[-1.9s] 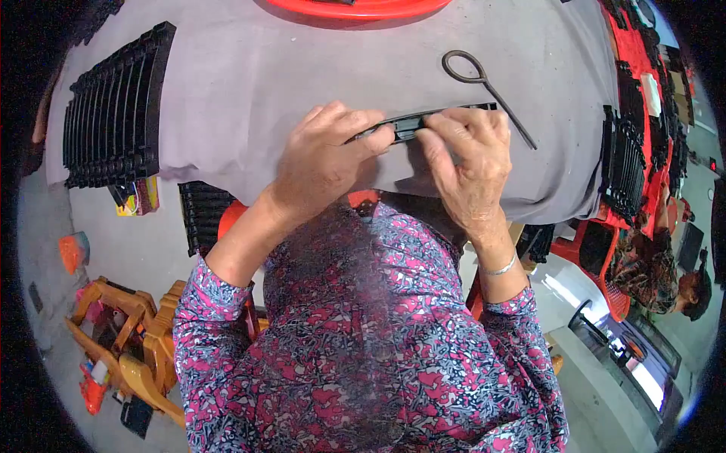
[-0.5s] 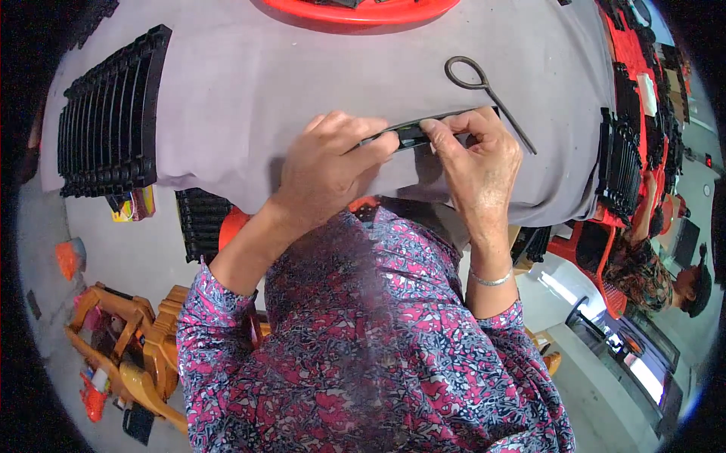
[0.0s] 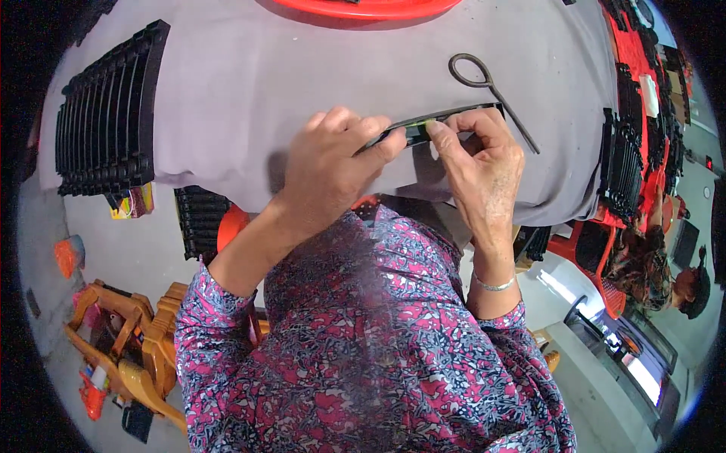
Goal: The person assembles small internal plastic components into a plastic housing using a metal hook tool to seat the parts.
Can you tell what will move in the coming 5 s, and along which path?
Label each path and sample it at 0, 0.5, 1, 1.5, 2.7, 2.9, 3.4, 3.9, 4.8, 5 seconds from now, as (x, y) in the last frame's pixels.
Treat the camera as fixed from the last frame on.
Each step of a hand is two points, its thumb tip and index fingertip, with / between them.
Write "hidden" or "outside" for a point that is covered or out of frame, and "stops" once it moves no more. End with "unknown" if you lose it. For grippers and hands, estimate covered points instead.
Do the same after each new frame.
right hand: (439, 128)/(452, 129) (439, 120)/(448, 125) (446, 119)/(455, 123) (444, 119)/(455, 122) (424, 125)/(431, 128) (424, 125)/(430, 127) (422, 124)/(427, 124) (421, 125)/(426, 123) (421, 121)/(426, 119) (427, 120)/(431, 120)

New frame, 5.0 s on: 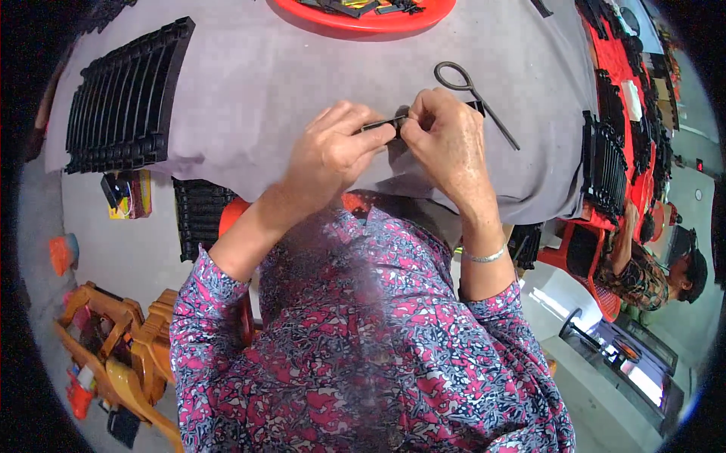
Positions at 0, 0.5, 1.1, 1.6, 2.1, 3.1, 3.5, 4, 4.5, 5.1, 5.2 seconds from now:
small flat black plastic insert: (399, 122) (412, 121) (413, 123) (414, 126) (408, 128) (425, 116) (439, 113) (432, 115) (427, 117) (408, 123) (408, 123)
left hand: (372, 148)/(387, 129) (369, 151)/(377, 135) (378, 148)/(387, 131) (380, 152)/(388, 129) (383, 153)/(389, 131) (397, 110)/(401, 98) (423, 101)/(437, 78) (430, 107)/(445, 60) (378, 117)/(399, 71) (380, 152)/(380, 114) (380, 153)/(380, 116)
right hand: (412, 119)/(416, 119) (434, 114)/(436, 124) (432, 118)/(433, 121) (432, 119)/(424, 130) (422, 118)/(425, 128) (442, 121)/(444, 125) (444, 118)/(447, 107) (428, 121)/(431, 118) (441, 113)/(443, 121) (426, 115)/(432, 125) (426, 114)/(432, 124)

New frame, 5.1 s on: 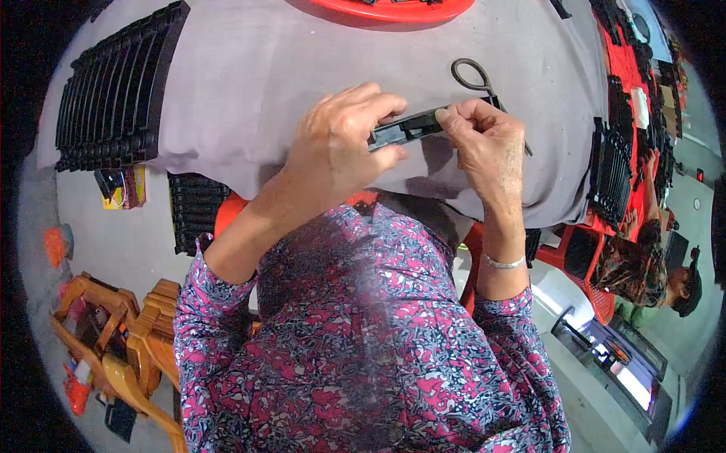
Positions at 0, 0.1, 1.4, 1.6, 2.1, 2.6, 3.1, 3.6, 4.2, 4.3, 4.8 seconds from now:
long black plastic housing: (405, 130) (404, 130) (415, 125) (415, 125) (417, 126) (420, 122) (416, 127) (425, 132) (423, 132) (424, 132) (418, 131)
metal hook tool with loop handle: (493, 96) (493, 96) (493, 96) (493, 96) (493, 96) (493, 96) (493, 96) (488, 97) (499, 97) (524, 88) (543, 131)
left hand: (391, 151)/(395, 111) (391, 152)/(394, 113) (377, 155)/(402, 132) (375, 155)/(402, 130) (374, 158)/(405, 131) (382, 153)/(414, 129) (398, 149)/(413, 129) (398, 153)/(418, 136) (403, 151)/(419, 129) stops
right hand: (442, 114)/(446, 124) (441, 113)/(447, 124) (443, 112)/(447, 122) (444, 113)/(446, 122) (447, 113)/(444, 118) (445, 112)/(441, 117) (487, 103)/(483, 101) (486, 92)/(493, 91) (476, 75)/(486, 85) (505, 66)/(503, 82) (599, 90)/(558, 118)

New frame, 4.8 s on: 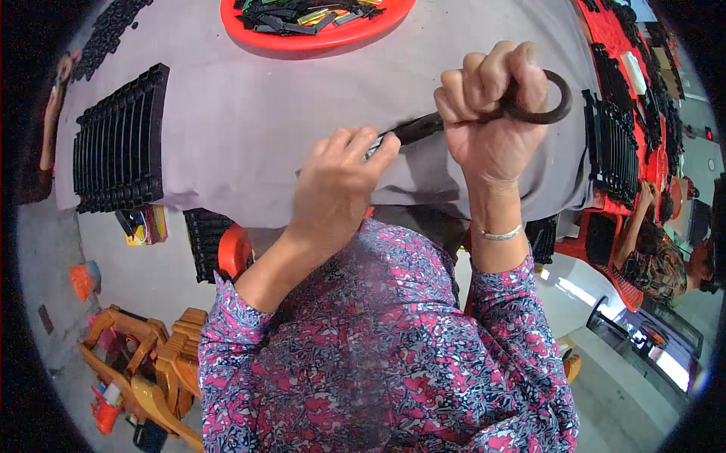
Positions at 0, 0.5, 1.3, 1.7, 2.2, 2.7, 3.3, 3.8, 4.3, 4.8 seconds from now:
long black plastic housing: (381, 143) (379, 146) (378, 148) (377, 146) (376, 149) (373, 144) (375, 135) (359, 131) (381, 138) (380, 149)
metal hook tool with loop handle: (488, 112) (459, 113) (486, 105) (479, 105) (479, 104) (475, 101) (521, 85) (455, 110) (429, 179) (507, 102)
left hand: (371, 168)/(386, 138) (374, 167)/(390, 140) (371, 168)/(389, 143) (371, 165)/(389, 142) (366, 166)/(385, 143) (361, 161)/(384, 138) (356, 158)/(377, 133) (317, 148)/(331, 116) (362, 94)/(389, 75) (387, 164)/(375, 116)
right hand: (538, 49)/(503, 94) (468, 66)/(444, 117) (522, 68)/(486, 112) (515, 74)/(480, 112) (514, 74)/(479, 111) (508, 70)/(474, 106) (565, 51)/(517, 89) (409, 110)/(433, 122) (402, 166)/(387, 180) (549, 67)/(505, 105)

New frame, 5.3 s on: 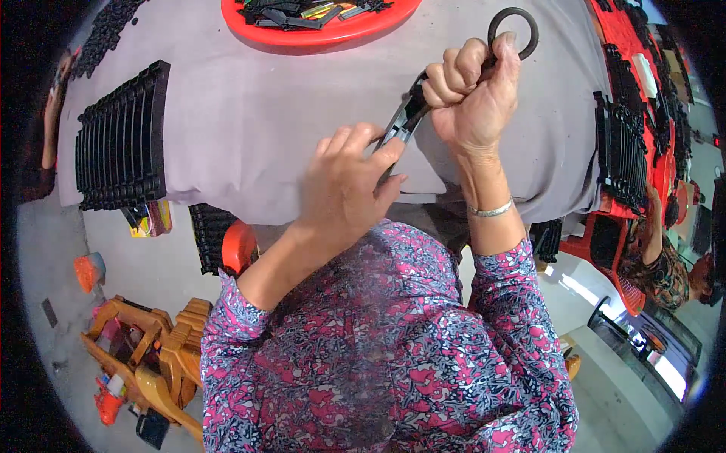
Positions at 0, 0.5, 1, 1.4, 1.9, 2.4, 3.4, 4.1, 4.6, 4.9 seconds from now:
long black plastic housing: (388, 143) (391, 141) (394, 139) (394, 138) (392, 139) (389, 139) (387, 157) (386, 149) (384, 164) (384, 163)
metal hook tool with loop handle: (471, 77) (470, 77) (479, 79) (473, 78) (468, 75) (463, 72) (430, 122) (464, 125) (431, 169) (428, 166)
left hand: (396, 180)/(398, 144) (390, 177)/(402, 140) (384, 177)/(402, 141) (383, 177)/(400, 141) (383, 175)/(401, 140) (383, 173)/(401, 138) (379, 187)/(373, 152) (369, 172)/(368, 143) (375, 178)/(375, 151) (375, 177)/(376, 153)

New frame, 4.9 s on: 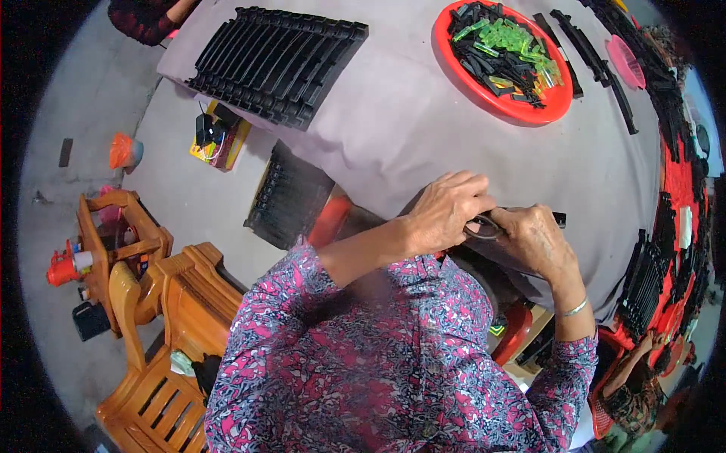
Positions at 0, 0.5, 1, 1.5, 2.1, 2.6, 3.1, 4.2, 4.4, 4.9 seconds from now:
long black plastic housing: (495, 217) (449, 168) (349, 77) (364, 80) stops
metal hook tool with loop handle: (513, 237) (535, 236) (521, 234) (530, 235) (590, 195) (588, 190) (588, 190) (588, 190) (588, 190) hidden
long black plastic housing: (560, 54) (560, 54) (560, 54) (560, 54) (560, 54) (560, 54) (588, 79) (520, 188) stops
left hand: (475, 225)/(487, 207) (415, 183)/(413, 157) (336, 114)/(319, 89) (337, 111)/(316, 76) (469, 166)/(475, 149) (468, 168)/(473, 154) (470, 167)/(472, 156) (479, 186)/(494, 159) stops
right hand: (496, 231)/(496, 220) (509, 223)/(511, 209) (504, 230)/(503, 214) (512, 227)/(512, 213) (583, 168)/(574, 189) (572, 107)/(586, 98) (600, 114)/(597, 118) (539, 212)/(546, 203) (557, 185)/(560, 177) (536, 89)/(536, 81)

